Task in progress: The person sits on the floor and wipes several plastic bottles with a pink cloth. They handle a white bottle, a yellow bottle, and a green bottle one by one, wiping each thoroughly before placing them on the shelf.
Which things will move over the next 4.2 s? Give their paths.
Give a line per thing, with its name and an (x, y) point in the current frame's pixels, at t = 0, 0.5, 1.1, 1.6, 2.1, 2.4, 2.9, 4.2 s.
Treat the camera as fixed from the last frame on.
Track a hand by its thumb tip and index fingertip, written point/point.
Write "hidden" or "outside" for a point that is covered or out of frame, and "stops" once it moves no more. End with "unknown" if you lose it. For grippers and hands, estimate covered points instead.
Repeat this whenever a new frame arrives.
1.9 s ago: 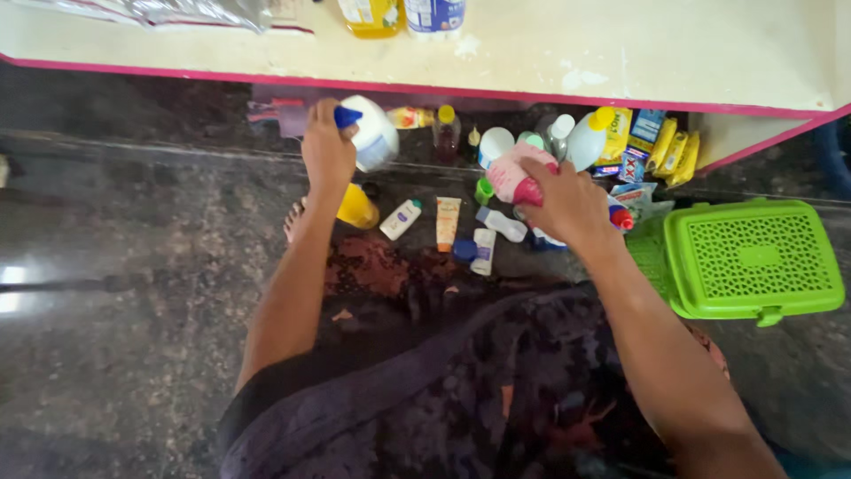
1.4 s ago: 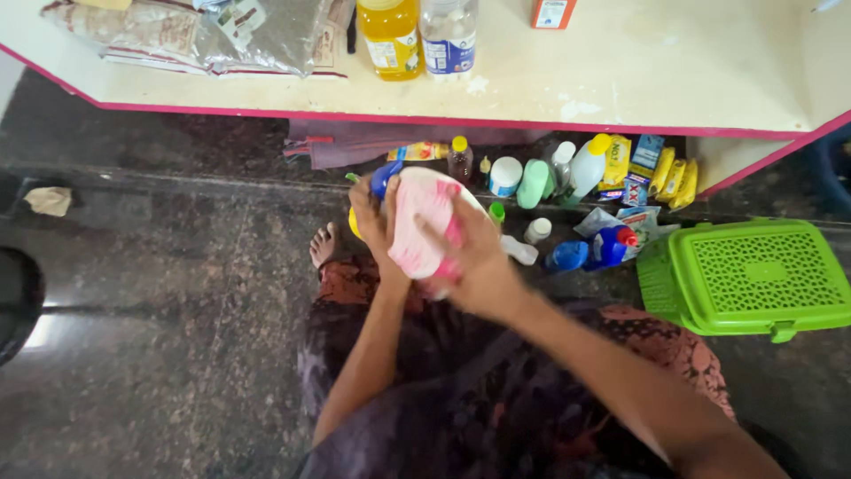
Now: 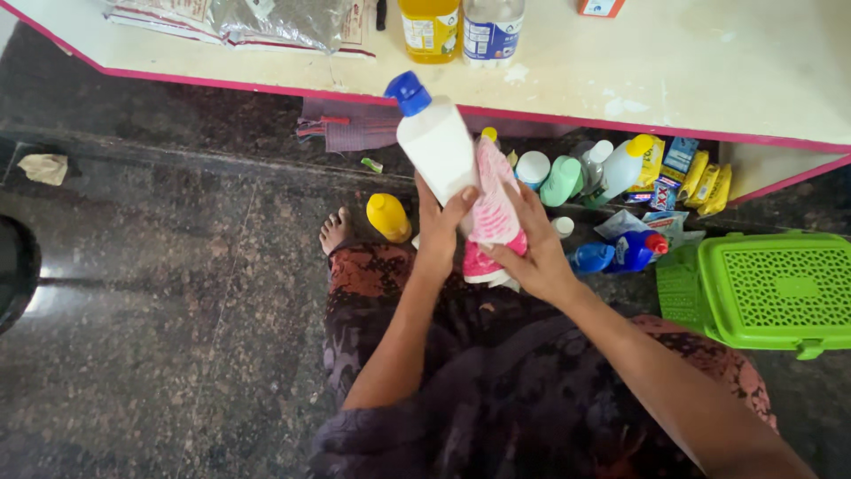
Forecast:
white shampoo bottle with blue pump: (443, 157) (455, 169) (474, 193) (499, 211) (508, 235) (464, 193) (494, 204) (509, 213)
pink and white cloth: (495, 217) (474, 225) (507, 207) (549, 178) (565, 172) (464, 247) (534, 192) (554, 175)
left hand: (470, 192)/(436, 153) (459, 186)/(483, 174) (446, 185)/(477, 184) (472, 203)/(492, 192) (489, 228)/(502, 192) (436, 176)/(446, 166) (476, 195)/(474, 175) (502, 195)/(481, 165)
right hand: (489, 244)/(513, 184) (475, 261)/(490, 200) (497, 232)/(525, 181) (536, 189)/(548, 156) (557, 168)/(561, 140) (470, 283)/(462, 232) (523, 201)/(532, 172) (534, 191)/(553, 157)

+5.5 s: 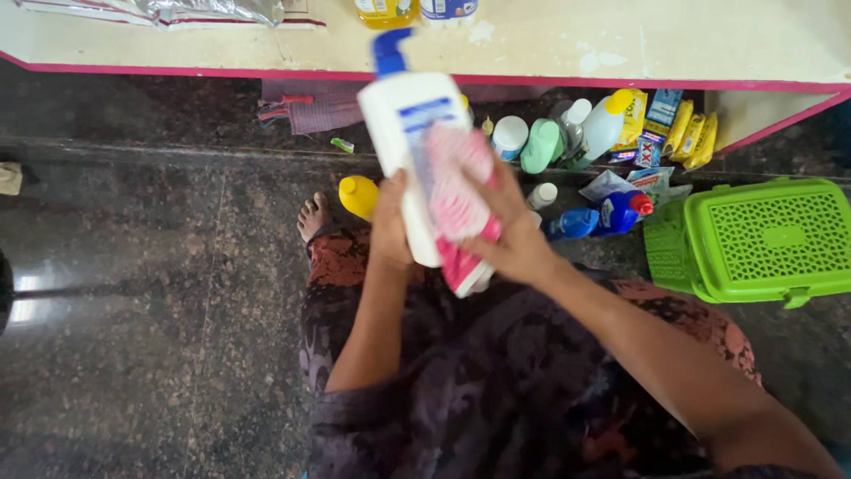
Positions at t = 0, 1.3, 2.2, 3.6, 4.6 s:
white shampoo bottle with blue pump: (422, 162) (421, 161) (435, 168) (417, 167) (496, 215)
pink and white cloth: (460, 202) (493, 191) (473, 209) (449, 219) (556, 128)
left hand: (401, 175)/(431, 164) (401, 164)/(398, 149) (422, 162)/(413, 141) (398, 173)/(428, 160) (478, 219)/(491, 198)
right hand: (457, 240)/(475, 161) (479, 212)/(483, 175) (460, 246)/(487, 177) (455, 262)/(459, 197) (565, 131)/(552, 140)

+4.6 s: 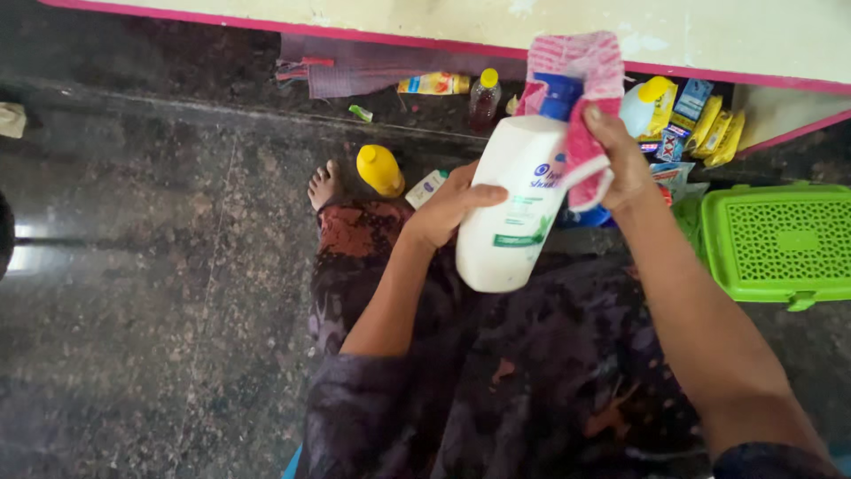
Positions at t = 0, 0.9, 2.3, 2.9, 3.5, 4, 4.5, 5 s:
white shampoo bottle with blue pump: (516, 197) (443, 137) (473, 139) (448, 126) (506, 169) (472, 164) (525, 226) (512, 216)
pink and white cloth: (586, 109) (520, 187) (519, 166) (523, 179) (572, 121) (512, 181) (596, 128) (585, 145)
left hand: (498, 200)/(511, 178) (395, 136)/(425, 120) (467, 138)/(432, 111) (412, 127)/(419, 114) (483, 180)/(510, 172) (453, 163)/(479, 158) (509, 201)/(529, 191) (516, 215)/(516, 165)
right hand: (597, 113)/(580, 123) (506, 195)/(493, 172) (497, 193)/(521, 139) (503, 206)/(504, 169) (553, 130)/(565, 95) (502, 208)/(526, 129) (578, 134)/(582, 111) (567, 153)/(567, 109)

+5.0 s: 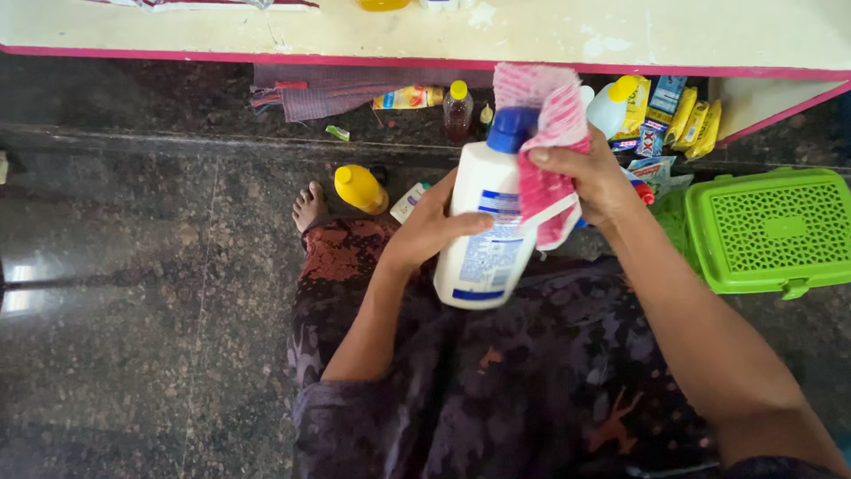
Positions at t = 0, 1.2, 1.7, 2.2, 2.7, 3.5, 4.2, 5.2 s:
white shampoo bottle with blue pump: (489, 220) (417, 164) (457, 157) (396, 136) (448, 150) (455, 161) (439, 156) (424, 139)
pink and white cloth: (553, 144) (497, 193) (500, 180) (453, 208) (489, 184) (496, 174) (484, 188) (461, 203)
left hand: (491, 219)/(489, 169) (376, 154)/(406, 132) (452, 185)/(435, 125) (356, 152)/(396, 120) (454, 157)/(434, 111) (448, 164)/(444, 138) (444, 159)/(419, 129) (432, 152)/(384, 117)
right hand: (535, 153)/(533, 110) (488, 194)/(477, 164) (484, 198)/(514, 118) (453, 255)/(461, 169) (469, 211)/(500, 127) (485, 187)/(514, 127) (463, 217)/(495, 135) (459, 249)/(459, 167)

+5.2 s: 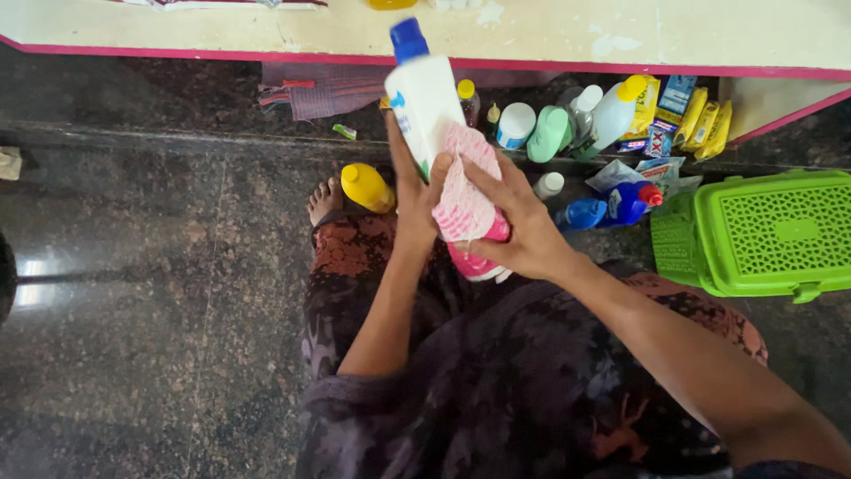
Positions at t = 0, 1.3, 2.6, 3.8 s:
white shampoo bottle with blue pump: (433, 136) (478, 160) (391, 143) (505, 170)
pink and white cloth: (469, 200) (538, 144) (481, 192) (566, 156)
left hand: (442, 148)/(394, 113) (486, 195)/(464, 133) (403, 164)/(374, 132) (513, 182)/(480, 104)
right hand: (466, 246)/(468, 163) (521, 151)/(550, 87) (463, 210)/(471, 159) (525, 195)/(552, 89)

